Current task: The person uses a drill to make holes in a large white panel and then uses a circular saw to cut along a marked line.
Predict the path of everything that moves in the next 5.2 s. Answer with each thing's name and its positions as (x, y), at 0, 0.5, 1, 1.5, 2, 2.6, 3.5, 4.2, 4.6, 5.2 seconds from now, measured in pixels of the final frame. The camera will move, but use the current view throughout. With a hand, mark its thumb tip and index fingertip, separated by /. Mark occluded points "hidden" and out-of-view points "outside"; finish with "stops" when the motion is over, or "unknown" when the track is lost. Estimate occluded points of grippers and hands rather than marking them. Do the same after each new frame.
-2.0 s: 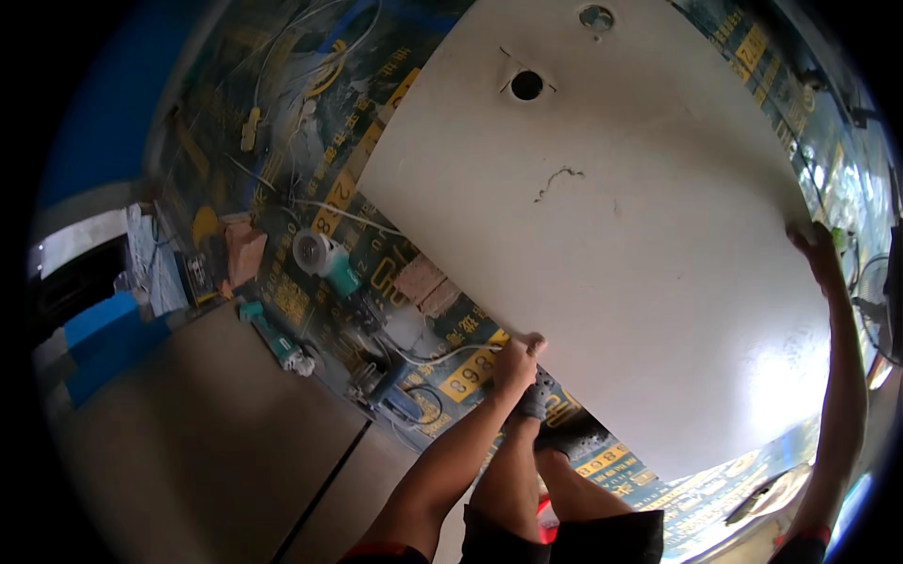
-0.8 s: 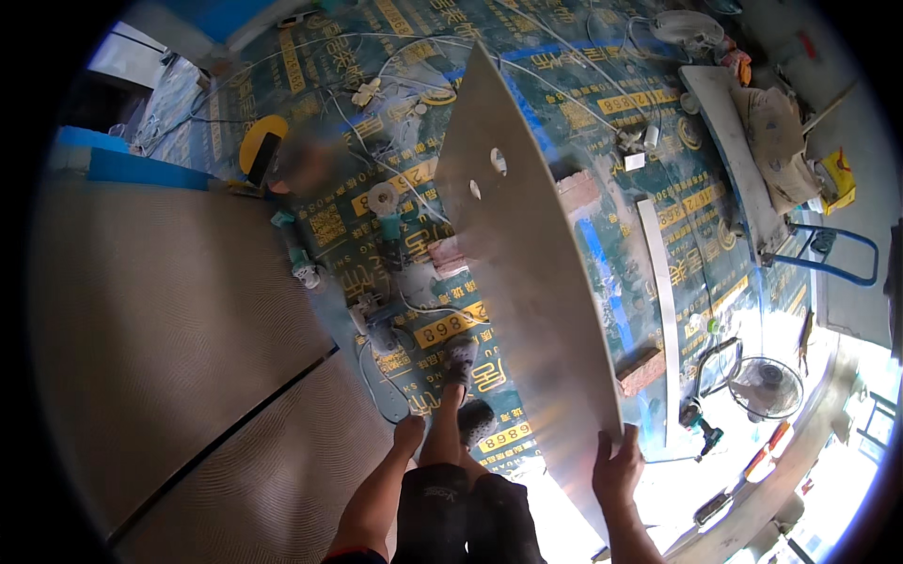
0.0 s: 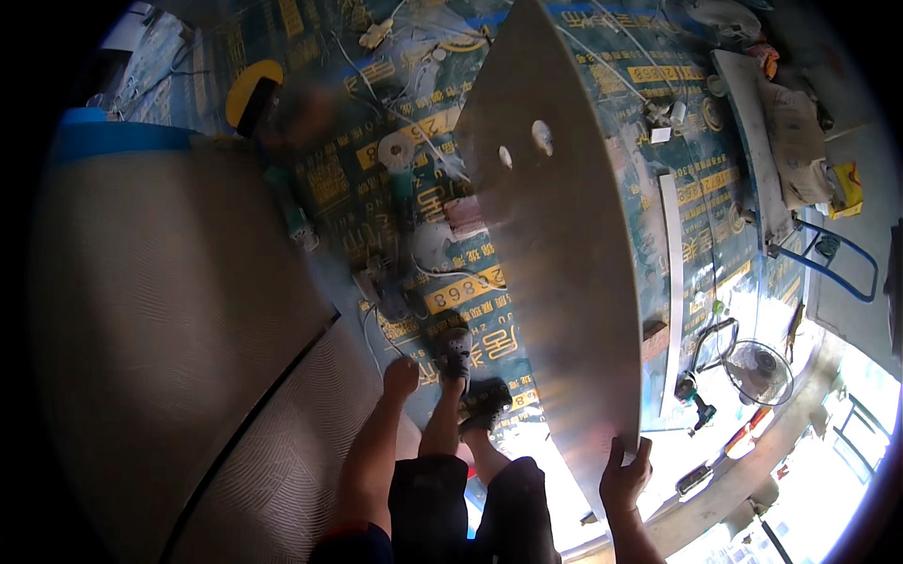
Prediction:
large white tile panel with two holes: (557, 268) (602, 265) (560, 270) (553, 279) (545, 326) (547, 324) (559, 371) (542, 263) (552, 258) (570, 245)
corded circular saw: (388, 293) (388, 293) (404, 333) (483, 492) outside (605, 555) (721, 536) hidden (757, 37) outside
left hand: (422, 364)/(418, 367) (423, 285)/(422, 289) (406, 357)/(405, 356) (462, 511)/(454, 493) outside outside (576, 403)/(553, 373) (588, 393)/(579, 360) (608, 409)/(576, 367) (643, 406)/(601, 361)
right hand: (623, 441)/(632, 442) (630, 453)/(642, 455) (614, 445)/(627, 437) (591, 457)/(601, 435) (556, 487)/(556, 473) (583, 533)/(585, 510) (739, 537)/(729, 510) unknown

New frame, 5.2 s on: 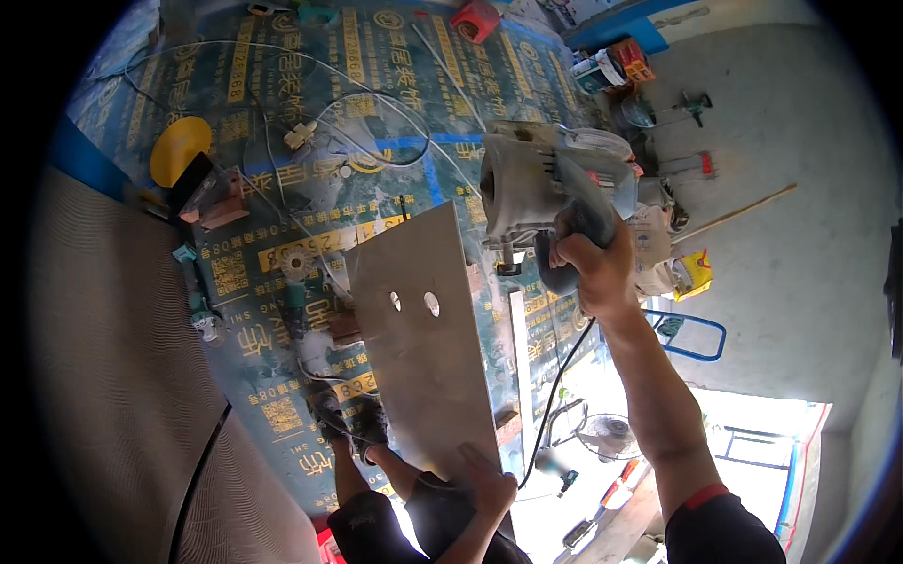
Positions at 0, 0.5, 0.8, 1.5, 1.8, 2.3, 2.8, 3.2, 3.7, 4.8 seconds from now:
large white tile panel with two holes: (430, 360) (435, 356) (439, 354) (445, 354) (448, 355) (452, 353) stops
corded circular saw: (557, 200) (533, 186) (529, 186) (537, 188) (537, 188) (541, 191) stops
left hand: (504, 475)/(463, 447) (512, 476)/(469, 448) (517, 474)/(473, 449) (526, 466)/(484, 442) (529, 464)/(486, 442) (532, 462)/(487, 439) (532, 461)/(488, 438) stops
right hand: (564, 240)/(560, 220) (542, 229)/(537, 208) (547, 232)/(538, 200) (556, 234)/(552, 214) (562, 238)/(557, 217) (565, 239)/(553, 196) (566, 242)/(560, 185) stops

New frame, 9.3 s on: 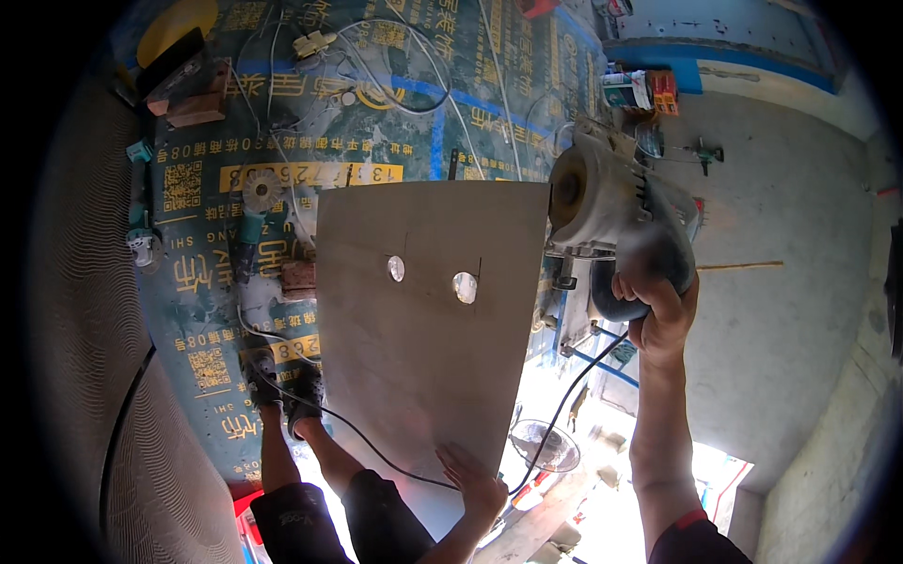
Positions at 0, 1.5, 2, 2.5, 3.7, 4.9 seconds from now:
large white tile panel with two holes: (426, 340) (408, 372) (416, 422) (437, 445) (381, 390) hidden
corded circular saw: (621, 211) (658, 406) (595, 495) (585, 535) (598, 472) (633, 253)
left hand: (490, 477)/(448, 446) (464, 490)/(436, 458) (441, 466)/(419, 427) (461, 459)/(433, 425) (416, 470)/(390, 435) unknown
right hand: (645, 279)/(637, 220) (694, 439)/(688, 414) (629, 514)/(620, 497) (613, 558)/(603, 538) (623, 503)/(620, 464) (638, 308)/(638, 291)

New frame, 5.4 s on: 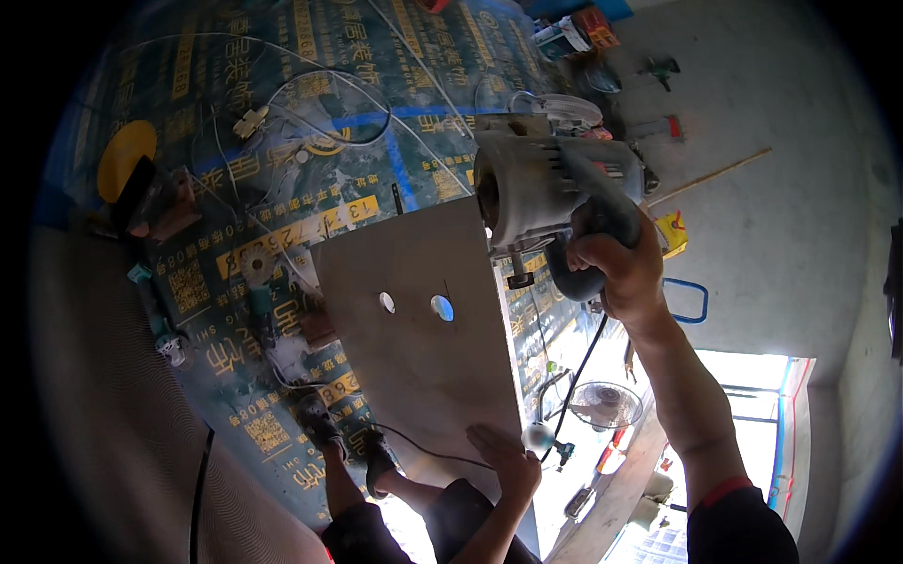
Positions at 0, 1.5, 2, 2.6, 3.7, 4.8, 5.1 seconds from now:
right hand: (588, 242)/(577, 219) (588, 242)/(583, 228) (589, 241)/(582, 227) (592, 247)/(585, 231) (597, 247)/(591, 241) stops

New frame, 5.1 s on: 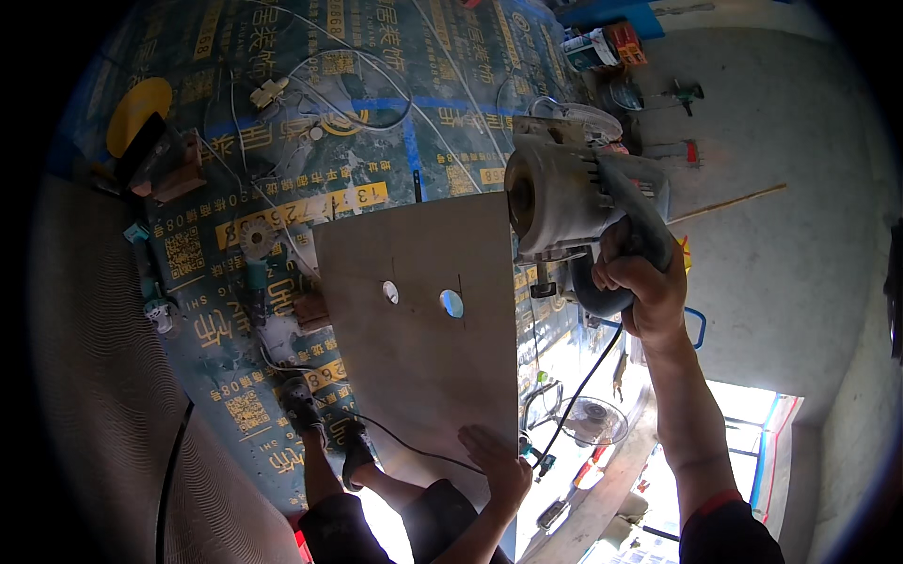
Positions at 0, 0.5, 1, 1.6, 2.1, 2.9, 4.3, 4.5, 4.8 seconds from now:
corded circular saw: (586, 204) (584, 207) (582, 212) (583, 217) (582, 221) (583, 229) (587, 240) stops
right hand: (622, 266)/(617, 254) (618, 271)/(613, 259) (618, 276)/(617, 264) (618, 280)/(616, 266) (618, 284)/(619, 269) (624, 293)/(613, 267) (626, 302)/(609, 274) (624, 303)/(613, 278) (624, 307)/(616, 282)

